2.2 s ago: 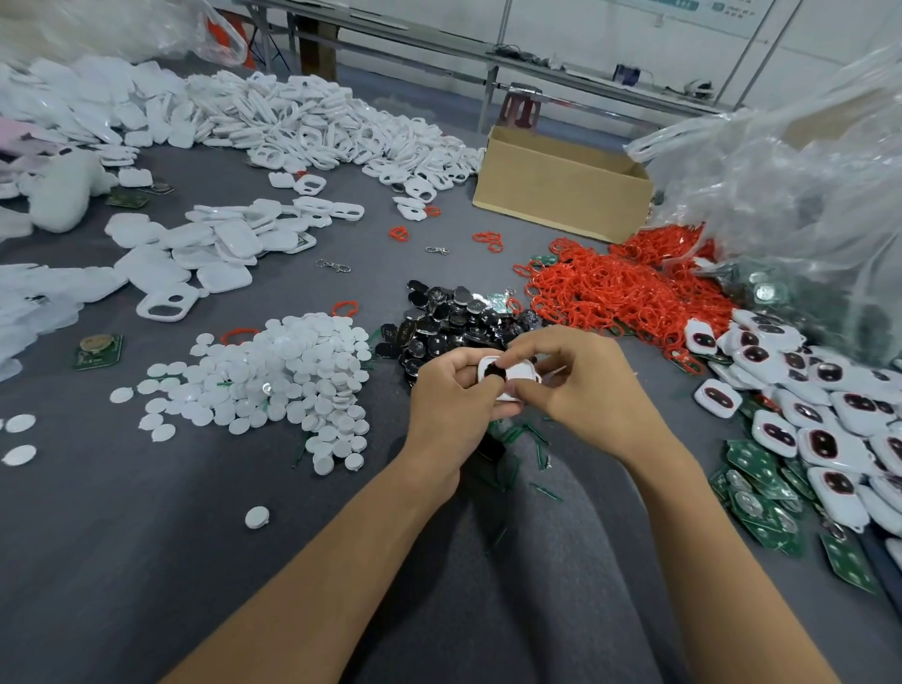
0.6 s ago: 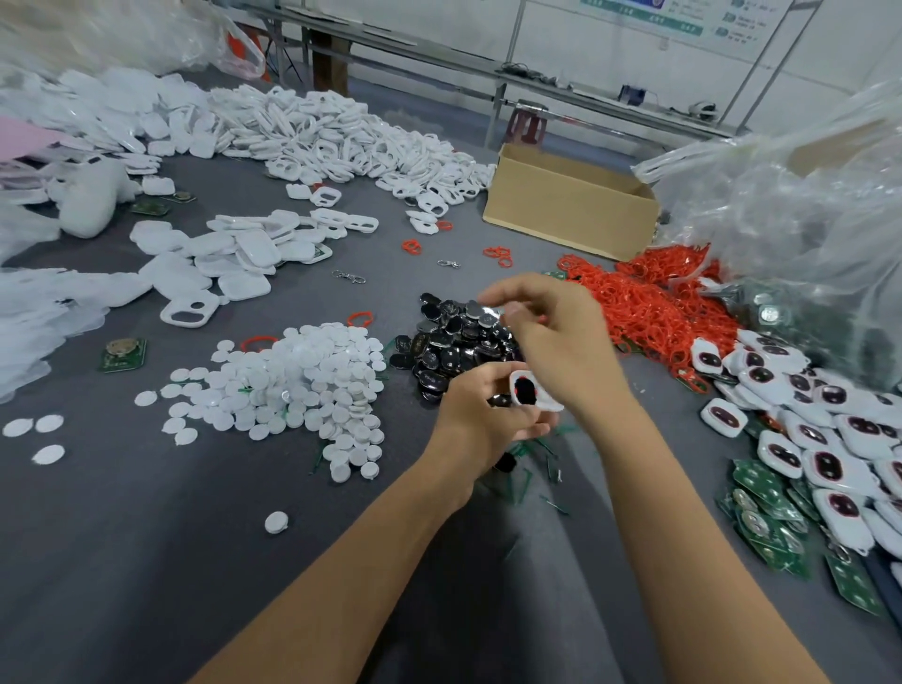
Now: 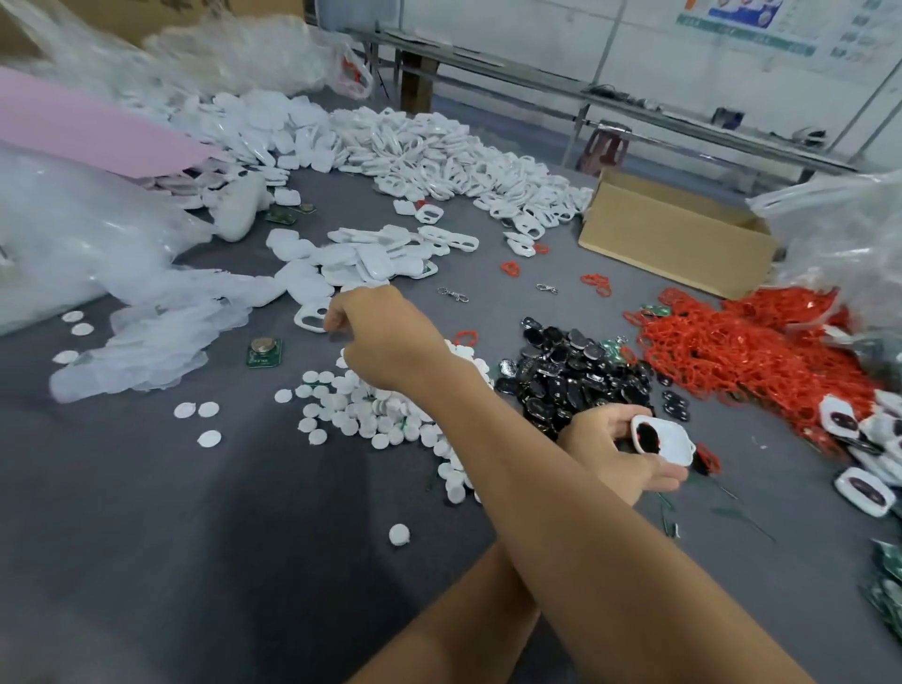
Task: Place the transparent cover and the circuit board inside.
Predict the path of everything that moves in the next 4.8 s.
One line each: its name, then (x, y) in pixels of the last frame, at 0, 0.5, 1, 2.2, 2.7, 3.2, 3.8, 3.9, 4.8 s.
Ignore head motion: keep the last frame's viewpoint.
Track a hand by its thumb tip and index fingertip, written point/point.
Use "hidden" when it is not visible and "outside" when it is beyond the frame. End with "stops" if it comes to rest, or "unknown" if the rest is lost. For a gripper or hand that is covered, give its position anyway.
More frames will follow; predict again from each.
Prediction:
transparent cover: hidden hidden hidden hidden (301, 268) (645, 345) (671, 428) (677, 426) (743, 437)
right hand: (363, 343)/(332, 328) (356, 350)/(331, 340) (361, 355)/(338, 346) unknown

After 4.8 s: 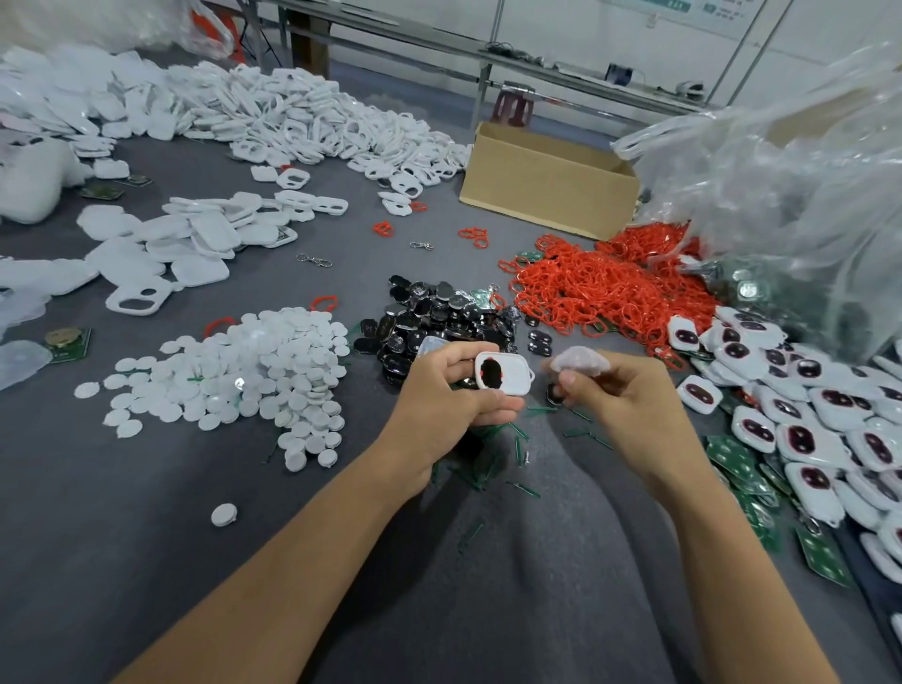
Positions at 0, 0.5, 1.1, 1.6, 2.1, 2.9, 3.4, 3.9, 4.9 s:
transparent cover: (579, 361) (552, 358) (535, 384) (518, 378) (516, 378) (508, 370) (503, 375) stops
left hand: (517, 407)/(507, 353) (520, 411)/(509, 355) (525, 417)/(522, 364) (519, 409)/(526, 360) (516, 409)/(523, 360) (501, 381)/(511, 351) (495, 380)/(504, 357) (485, 391)/(502, 358) (495, 387)/(504, 358)
right hand: (557, 377)/(546, 366) (545, 375)/(539, 390) (547, 363)/(539, 362) (538, 356)/(531, 351) (535, 356)/(529, 353) (534, 364)/(526, 344) (517, 374)/(513, 356) (532, 369)/(531, 349) (592, 377)/(582, 360)

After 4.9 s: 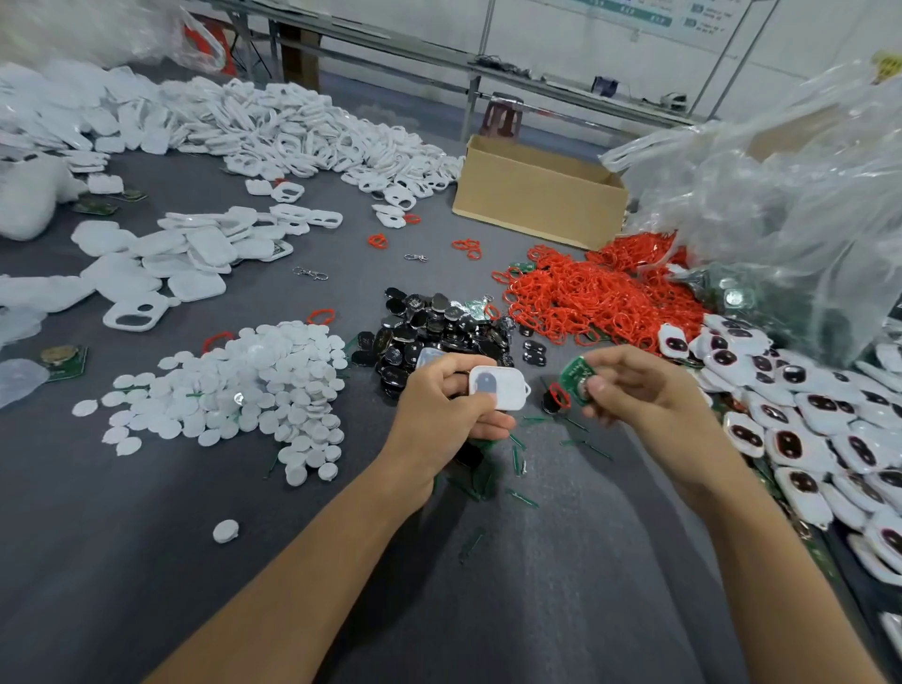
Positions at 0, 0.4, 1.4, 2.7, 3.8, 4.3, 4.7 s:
green circuit board: (576, 378) (498, 378) (491, 382) (490, 382) hidden hidden hidden
white back cover: (196, 285) (196, 285) (196, 285) (196, 285) (196, 285) (183, 275) (299, 292)
left hand: (492, 398)/(500, 369) (489, 399)/(501, 368) (505, 417)/(500, 368) (504, 415)/(502, 368) unknown
right hand: (586, 386)/(576, 370) (509, 375)/(491, 356) (512, 390)/(503, 375) (507, 391)/(500, 373) (262, 289)/(214, 276) (189, 273)/(204, 274) (294, 276)/(293, 259)

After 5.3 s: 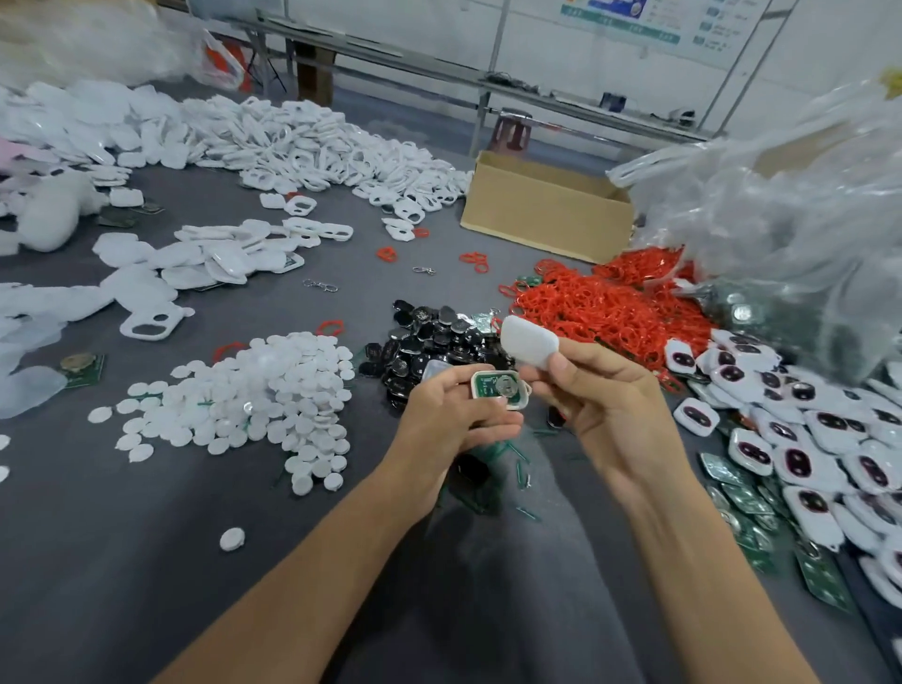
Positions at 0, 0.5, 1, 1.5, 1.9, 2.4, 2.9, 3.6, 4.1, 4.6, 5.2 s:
white casing with black insert: hidden (501, 390) (498, 388) (497, 390) (499, 394) (500, 393) (510, 402) (512, 405) (514, 394) (517, 403) (531, 386)
white back cover: (530, 341) (509, 375) (551, 360) (532, 370) (499, 386) (500, 389) (511, 400) (512, 404) (514, 392) (517, 400) (531, 385)
right hand: (549, 367)/(535, 348) (528, 368)/(518, 362) (569, 359)/(569, 357) (549, 369)/(544, 364) (522, 381)/(518, 378) (522, 387)/(526, 392) (524, 395)/(518, 388) (517, 393)/(514, 387) (524, 379)/(511, 382) (512, 400)/(507, 400) (519, 390)/(521, 378)

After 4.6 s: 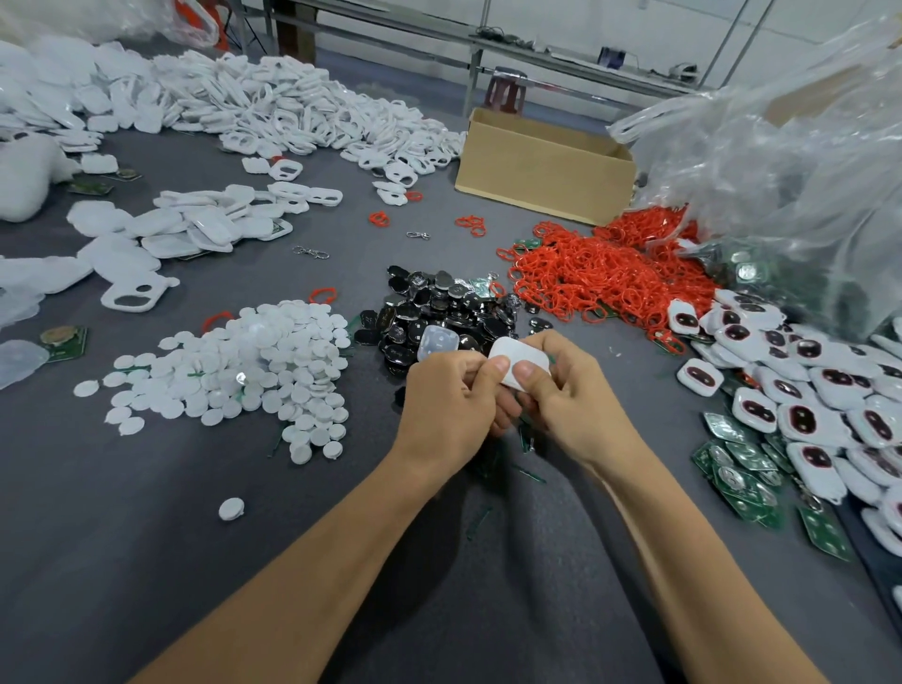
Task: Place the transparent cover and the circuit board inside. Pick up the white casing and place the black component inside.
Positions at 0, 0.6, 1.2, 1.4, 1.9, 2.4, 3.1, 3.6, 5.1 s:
white casing with black insert: (519, 365) (533, 347) (517, 341) (506, 341) (508, 348) (642, 309) (513, 356) (517, 367) hidden
white back cover: (519, 362) (533, 346) hidden hidden hidden hidden hidden hidden hidden
left hand: (495, 358)/(504, 394) (510, 355)/(509, 324) (498, 344)/(500, 313) (484, 342)/(493, 312) (496, 351)/(505, 316) (493, 339)/(506, 325) (501, 348)/(516, 334) (503, 352)/(522, 337) (454, 295)/(467, 282)
right hand: (513, 363)/(508, 363) (520, 351)/(522, 339) (513, 361)/(511, 329) (514, 359)/(522, 322) (490, 371)/(505, 328) (604, 321)/(619, 312) (496, 362)/(498, 334) (508, 382)/(502, 331) (588, 371)/(590, 343)

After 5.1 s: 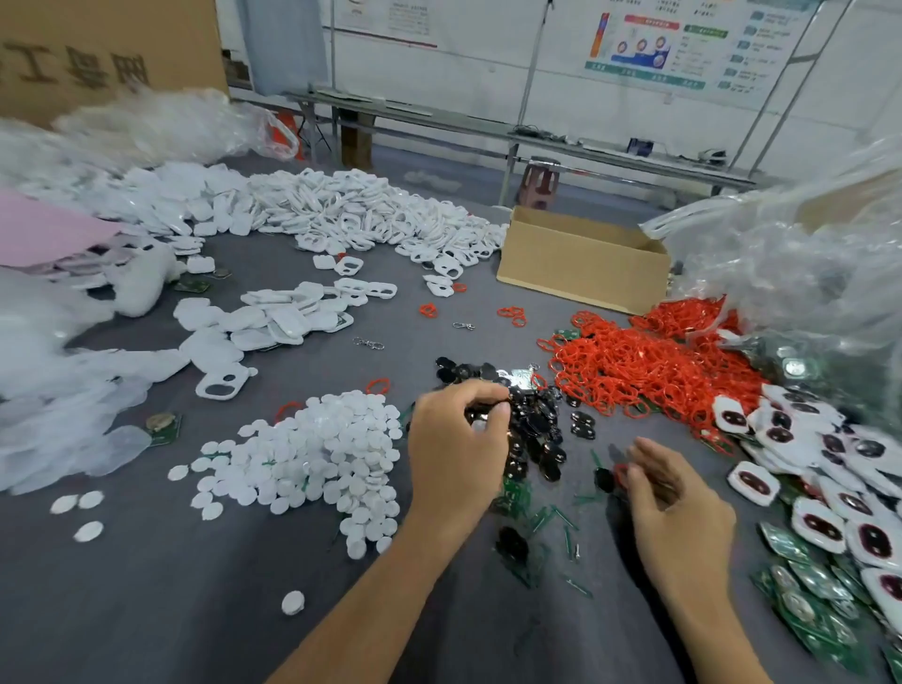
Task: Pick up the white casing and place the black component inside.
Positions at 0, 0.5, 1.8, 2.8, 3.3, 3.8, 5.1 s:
white casing with open holes: (379, 289) (379, 289) (440, 294) (558, 457) (548, 451) (541, 484) (526, 461)
red oval ring: (622, 475) (622, 475) (622, 475) (622, 475) (622, 475) (621, 474) (564, 476)
left hand: (499, 399)/(511, 388) (305, 329)/(317, 296) (436, 300)/(429, 306) (563, 484)/(569, 449) (536, 438)/(558, 432) (536, 460)/(562, 450) (557, 464)/(559, 474)
right hand: (629, 473)/(630, 445) (619, 483)/(611, 453) (609, 473)/(597, 451) (592, 452)/(572, 465) (528, 472)/(521, 489) (632, 480)/(626, 470) (556, 484)/(557, 459)

